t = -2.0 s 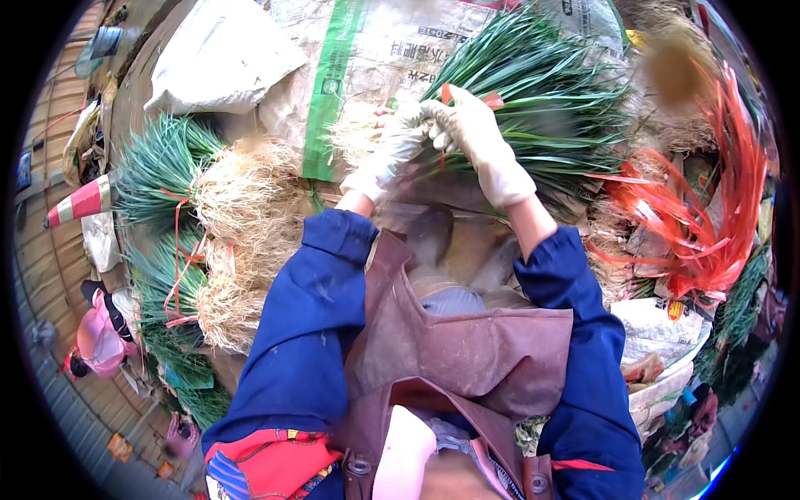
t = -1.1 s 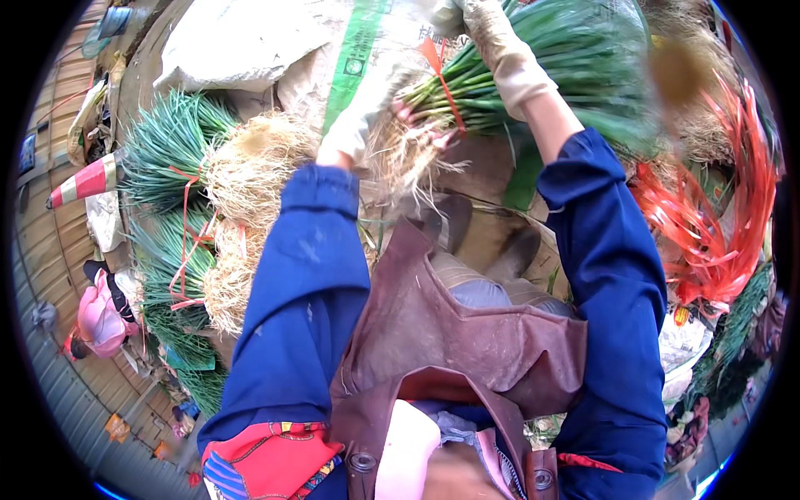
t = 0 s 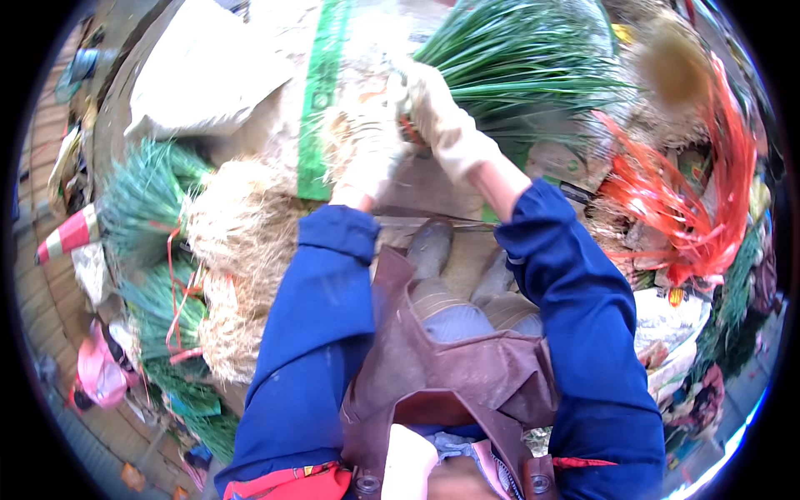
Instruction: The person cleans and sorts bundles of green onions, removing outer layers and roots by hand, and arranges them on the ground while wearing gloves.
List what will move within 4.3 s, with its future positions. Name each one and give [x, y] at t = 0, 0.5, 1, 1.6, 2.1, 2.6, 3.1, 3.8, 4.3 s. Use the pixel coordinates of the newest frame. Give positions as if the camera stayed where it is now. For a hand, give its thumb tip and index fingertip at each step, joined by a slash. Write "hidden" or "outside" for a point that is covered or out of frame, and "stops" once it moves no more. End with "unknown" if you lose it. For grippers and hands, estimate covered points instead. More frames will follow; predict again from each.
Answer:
tied bundle of green onions: [450, 81] [446, 63] [417, 70] [418, 78] [426, 67] [420, 87] [419, 84] [396, 136] [129, 206]
left hand: [415, 128]/[390, 94] [400, 125]/[385, 114] [381, 114]/[374, 103] [380, 118]/[370, 106] [379, 115]/[372, 95] [390, 137]/[378, 129] [397, 122]/[390, 124] [393, 196]/[393, 182] [143, 263]/[159, 238]
right hand: [405, 54]/[385, 67] outside [413, 98]/[408, 138] [450, 210]/[451, 228] [429, 136]/[431, 134] [397, 106]/[390, 100] [413, 142]/[405, 144] [540, 223]/[526, 223] [329, 66]/[312, 78]

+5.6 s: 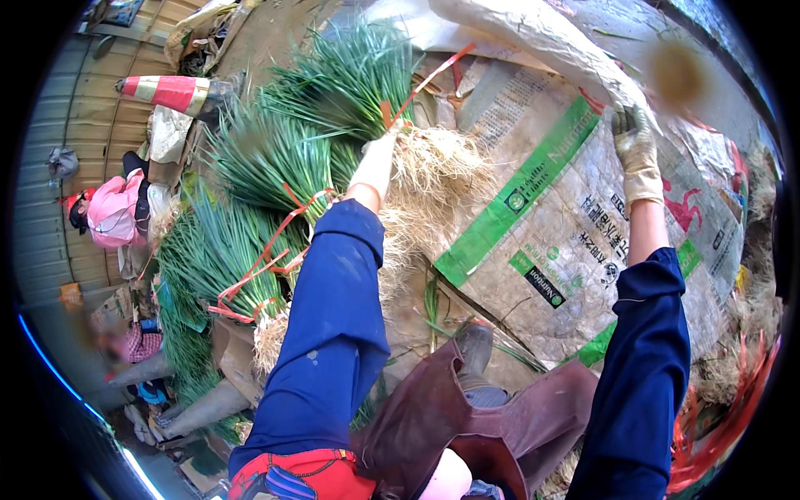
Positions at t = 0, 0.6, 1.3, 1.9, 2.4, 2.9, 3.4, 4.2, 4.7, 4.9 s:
tied bundle of green onions: [375, 110] [396, 88] [404, 103] stops
white woven sack: [538, 35] [639, 133] [639, 212] [696, 296] [635, 250] [615, 245] [646, 307] stops
left hand: [410, 122]/[393, 139] [421, 74]/[431, 70] outside [597, 166]/[608, 176] [536, 246]/[548, 236] [483, 245]/[490, 242] [526, 283]/[532, 269] [635, 482]/[644, 469] [635, 485]/[644, 469] [630, 488]/[639, 473]
right hand: [646, 112]/[641, 108] [734, 295]/[745, 287] [712, 393]/[726, 381] unknown

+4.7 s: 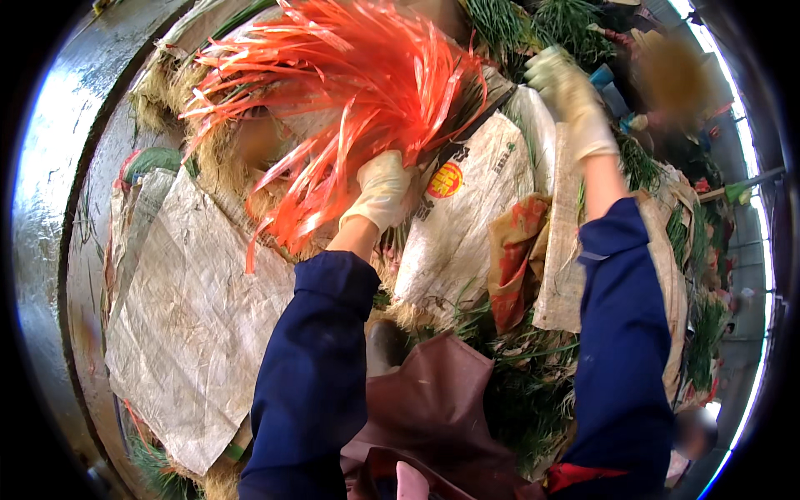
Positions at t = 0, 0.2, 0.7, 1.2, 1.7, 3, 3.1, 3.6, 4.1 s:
single red plastic tie strip: hidden hidden [505, 87] [549, 42] [172, 358] [310, 419] stops
folded beige sack: [562, 256] [562, 256] [562, 256] [562, 256] [562, 256] [562, 256] [562, 256] [562, 256] [583, 248]
loose green onion sprig: [595, 179] [595, 179] [595, 179] [595, 179] [595, 179] [595, 179] [595, 179] [600, 205] hidden
left hand: [428, 172]/[403, 170] [435, 178]/[411, 175] [454, 168]/[440, 164] [427, 199]/[400, 179] [98, 365]/[95, 339] [438, 383]/[405, 307] [541, 352]/[532, 305] [556, 319]/[545, 296] [545, 284]/[523, 286]
right hand: [551, 56]/[541, 61] [458, 99]/[463, 111] [504, 79]/[497, 80] outside/[619, 1] [223, 327]/[232, 327] [588, 317]/[590, 304] [581, 287]/[585, 276] [608, 250]/[610, 251] [589, 322]/[617, 310]

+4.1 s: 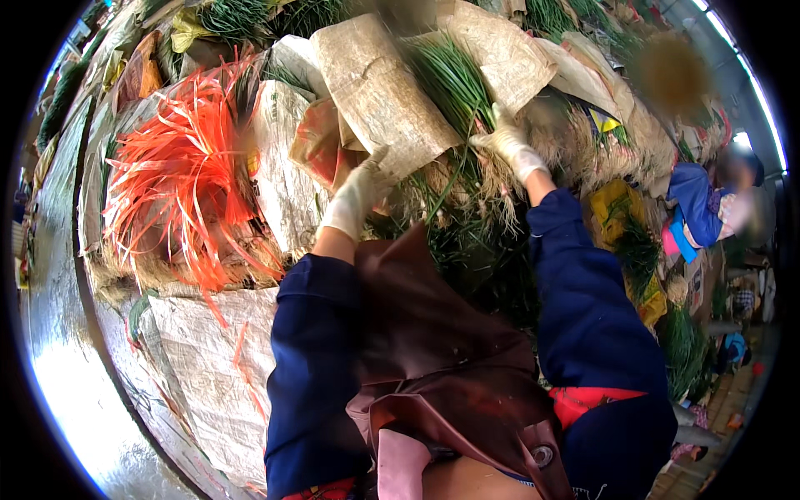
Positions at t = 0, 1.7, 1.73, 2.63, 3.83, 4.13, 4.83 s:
folded beige sack: [381, 97] [157, 475] [164, 484] [222, 462] stops
left hand: [382, 149]/[383, 164] outside outside [207, 284]/[219, 251] [412, 190]/[426, 180] [402, 191]/[414, 185] [500, 166]/[500, 156]

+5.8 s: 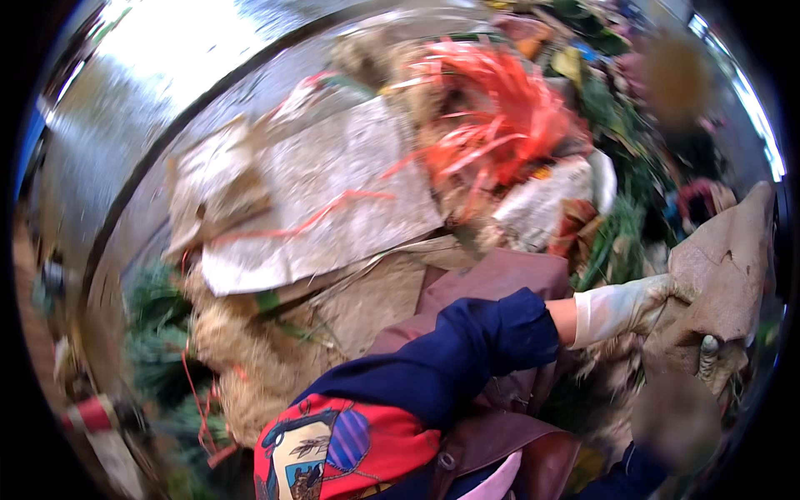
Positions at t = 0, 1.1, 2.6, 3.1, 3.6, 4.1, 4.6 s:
handful of green onions: hidden hidden hidden hidden hidden [608, 299] [585, 310]
left hand: [675, 283]/[690, 287] [510, 169]/[511, 164] [587, 289]/[586, 268] [580, 293]/[579, 287] [599, 306]/[600, 309] [596, 306]/[593, 311] [576, 334]/[573, 338]
right hand: [655, 348]/[656, 326] [588, 346]/[591, 345] [595, 284]/[610, 287] [620, 295]/[614, 300] [614, 310]/[614, 312] [592, 313]/[597, 320] [579, 322]/[572, 320]

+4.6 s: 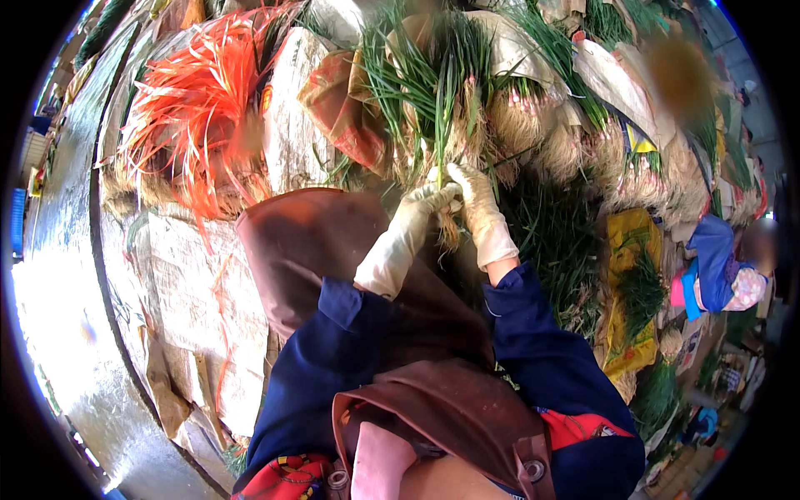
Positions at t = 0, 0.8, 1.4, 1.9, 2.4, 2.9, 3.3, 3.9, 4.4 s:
handful of green onions: [441, 150] [353, 168] [407, 151] [354, 155] [376, 150] [410, 174] [417, 187] [365, 123] [414, 140]
left hand: [452, 190]/[457, 194] [395, 163]/[401, 146] [440, 151]/[443, 151] [372, 147]/[383, 139] [408, 144]/[418, 145] [448, 184]/[443, 186] [453, 209]/[457, 218] [394, 116]/[413, 115] [447, 142]/[449, 143]
right hand: [452, 165]/[443, 169] [459, 105]/[472, 107] [470, 128]/[459, 135] [501, 203]/[509, 199] [451, 128]/[452, 134] [441, 148]/[446, 154] [477, 174]/[478, 182] [450, 98]/[463, 100] [461, 129]/[457, 141]

